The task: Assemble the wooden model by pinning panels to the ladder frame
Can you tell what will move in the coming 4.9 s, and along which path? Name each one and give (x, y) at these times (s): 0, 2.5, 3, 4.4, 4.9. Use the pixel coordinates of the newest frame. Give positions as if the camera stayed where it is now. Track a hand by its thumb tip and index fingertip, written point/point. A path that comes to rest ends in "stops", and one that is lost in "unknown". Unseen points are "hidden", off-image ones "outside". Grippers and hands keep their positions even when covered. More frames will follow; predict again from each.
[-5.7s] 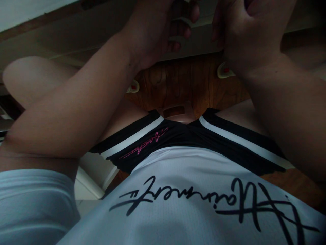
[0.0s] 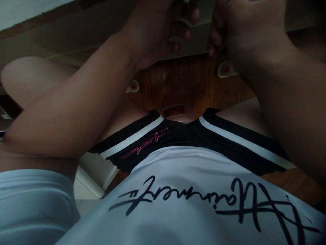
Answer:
right hand: outside/(220, 19) (230, 4)/(217, 18) outside/(244, 3) outside/(212, 15) outside/(227, 16)

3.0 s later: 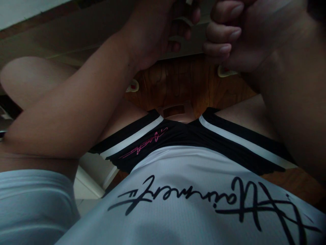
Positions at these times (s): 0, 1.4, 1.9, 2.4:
right hand: outside/(243, 2) outside/(211, 14) outside/(226, 15) outside/(223, 14)

